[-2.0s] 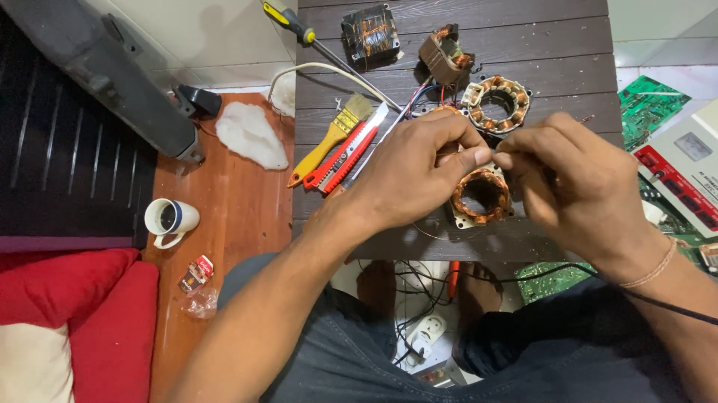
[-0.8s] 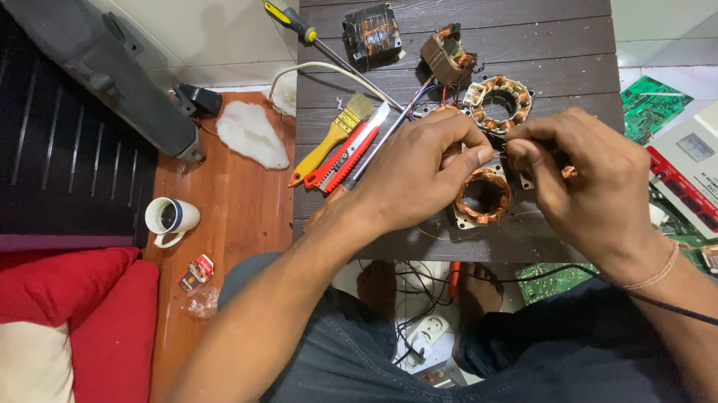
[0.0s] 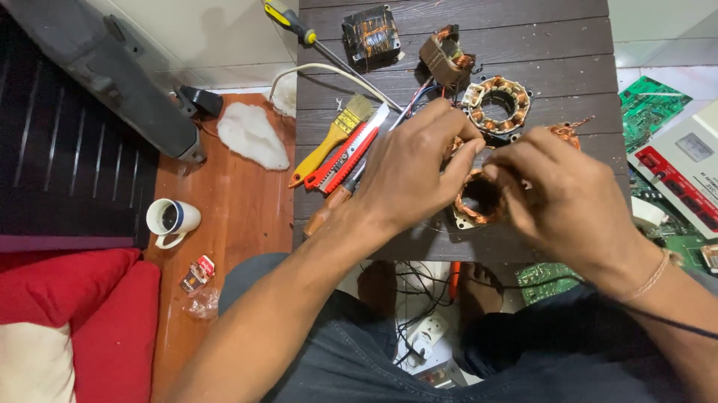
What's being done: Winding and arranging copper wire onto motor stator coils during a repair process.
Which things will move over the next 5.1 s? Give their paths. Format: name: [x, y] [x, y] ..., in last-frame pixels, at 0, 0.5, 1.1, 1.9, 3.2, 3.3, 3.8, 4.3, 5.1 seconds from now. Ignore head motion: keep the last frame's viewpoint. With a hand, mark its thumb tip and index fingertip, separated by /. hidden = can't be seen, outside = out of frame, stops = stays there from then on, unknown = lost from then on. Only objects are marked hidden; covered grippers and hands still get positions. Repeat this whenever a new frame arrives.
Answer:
thin copper wire strand: [485, 157] [481, 159] [493, 155] [500, 149] [494, 154] [496, 152] [493, 150] [496, 154] [501, 163]
left hand: [477, 144]/[467, 149] [478, 149]/[466, 149] [486, 155]/[475, 153] [490, 153]/[486, 155] [489, 142]/[488, 151] [491, 145]/[488, 157] [488, 144]/[484, 159] [495, 144]/[490, 161] [500, 164]/[502, 172]
right hand: [496, 174]/[495, 161] [486, 168]/[493, 162] [501, 153]/[508, 147] [510, 142]/[521, 139] [485, 170]/[501, 160] [494, 155]/[513, 152] [496, 156]/[501, 150] [496, 165]/[505, 153] [498, 148]/[503, 165]

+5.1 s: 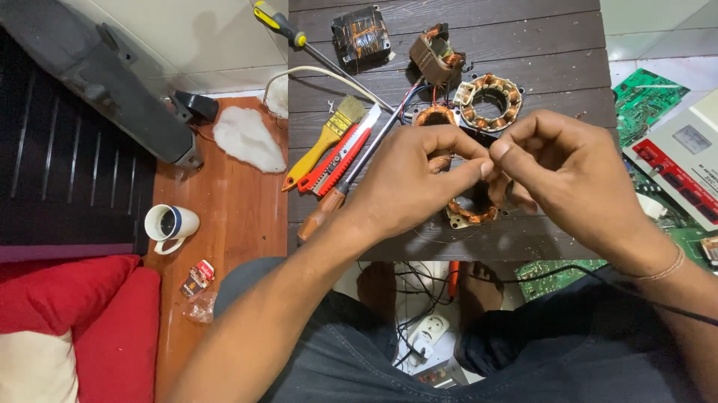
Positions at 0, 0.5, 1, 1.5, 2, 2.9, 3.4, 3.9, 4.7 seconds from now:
thin copper wire strand: [492, 162] [464, 158] [465, 169] [460, 174] [459, 176] [451, 182] [487, 173] [531, 120] [547, 123]
left hand: [491, 164]/[493, 171] [430, 166]/[426, 179] [444, 176]/[440, 184] [445, 185]/[445, 177] [434, 179]/[437, 180] [436, 181]/[457, 162] [447, 156]/[442, 156] [454, 148]/[416, 182] [454, 139]/[443, 131]
right hand: [490, 147]/[495, 164] [495, 151]/[509, 164] [484, 172]/[494, 175] [487, 176]/[496, 175] [486, 177]/[498, 177] [461, 208]/[468, 187] [521, 172]/[531, 172] [637, 87]/[636, 89] [630, 88]/[639, 83]

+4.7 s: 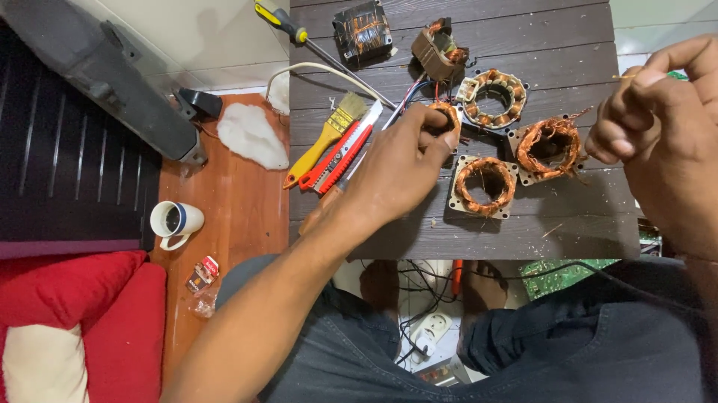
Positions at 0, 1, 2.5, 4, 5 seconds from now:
thin copper wire strand: [550, 120] [484, 180] [502, 140] [508, 124] [528, 131]
left hand: [454, 137]/[444, 128] [453, 141]/[460, 146] [486, 165]/[491, 155] [479, 143]/[475, 159] [473, 144]/[468, 158]
right hand: [636, 83]/[645, 78] [503, 184]/[519, 171] [521, 93]/[531, 124] [533, 137]/[538, 106] [580, 129]/[577, 122]

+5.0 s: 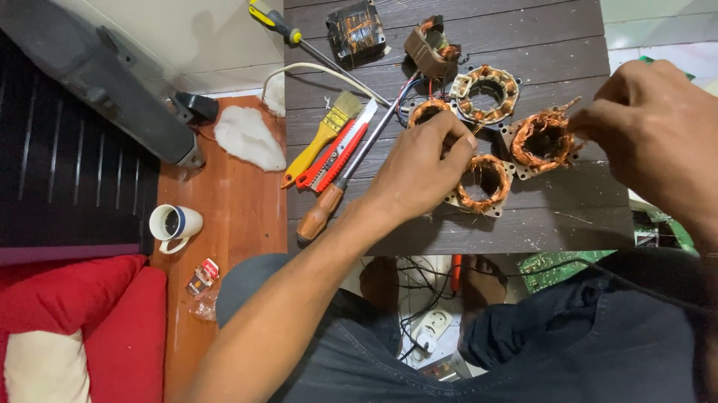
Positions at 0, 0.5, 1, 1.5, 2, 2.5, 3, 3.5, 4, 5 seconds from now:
thin copper wire strand: [525, 127] [511, 124] [548, 117] [569, 106] [561, 113] [534, 111] [533, 117] [530, 118] [488, 112] [449, 111]
left hand: [471, 140]/[466, 154] [493, 137]/[492, 151] [508, 139]/[512, 144] [508, 129]/[513, 140] [542, 122]/[555, 113] [498, 110]/[514, 110] [511, 123]/[524, 119] [495, 124]/[505, 124] [465, 95]/[467, 103] [421, 64]/[443, 68]
right hand: [577, 124]/[574, 117] [531, 155]/[512, 111] [574, 87]/[575, 89] [624, 76]/[625, 68] [565, 114]/[586, 107] [542, 116]/[563, 84] [545, 100]/[548, 119] [558, 95]/[555, 132] [509, 116]/[509, 116] [468, 143]/[456, 137]

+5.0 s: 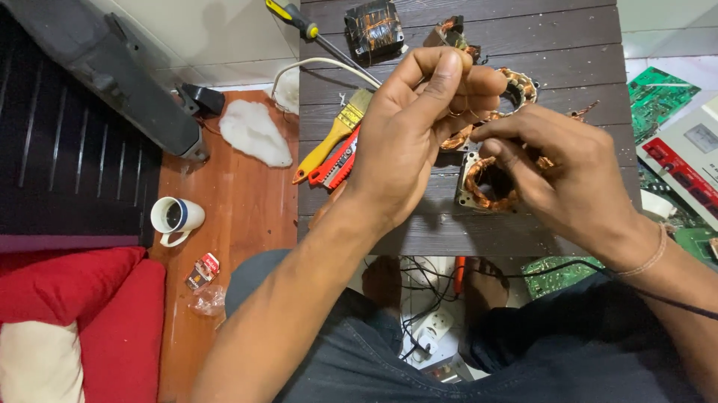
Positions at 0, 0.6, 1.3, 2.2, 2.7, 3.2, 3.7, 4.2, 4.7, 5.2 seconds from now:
thin copper wire strand: [471, 112] [468, 100] [554, 91] [559, 80] [530, 100] [552, 106] [528, 157] [518, 139] [509, 156] [609, 90]
left hand: [450, 63]/[470, 67] [436, 55]/[428, 28] [436, 79]/[432, 81] [476, 162]/[475, 167] [497, 177]/[484, 157] [463, 97]/[464, 75] [375, 69]/[390, 59] [331, 13]/[348, 1] [402, 103]/[446, 43] [431, 104]/[466, 28]
right hand: [487, 145]/[475, 139] [481, 170]/[486, 110] [552, 92]/[547, 88] [555, 81]/[550, 80] [546, 91]/[552, 70] [550, 127]/[545, 122] [503, 183]/[490, 153] [535, 119]/[498, 141] [515, 160]/[502, 158] [651, 69]/[631, 68]

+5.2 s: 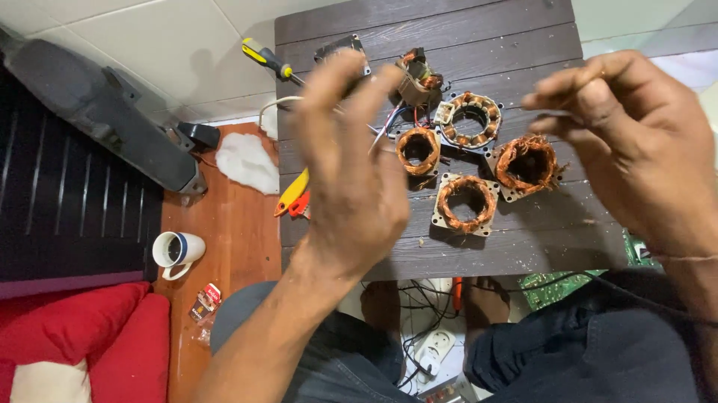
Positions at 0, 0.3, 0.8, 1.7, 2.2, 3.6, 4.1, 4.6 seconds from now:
thin copper wire strand: [550, 112] [531, 125] [513, 142] [453, 184] [455, 185] [451, 179] [455, 166] [526, 140]
left hand: [375, 141]/[389, 74] [458, 188]/[453, 161] [432, 177]/[427, 182] [439, 180]/[428, 188] [435, 185]/[432, 182] [437, 181]/[429, 188] [449, 179]/[446, 176] [495, 202]/[452, 172]
right hand: [583, 91]/[568, 90] [573, 86]/[564, 91] [547, 105]/[548, 103] [468, 192]/[466, 179] [472, 188]/[471, 182] [475, 181]/[472, 164] [453, 157]/[464, 147] [592, 58]/[596, 74]

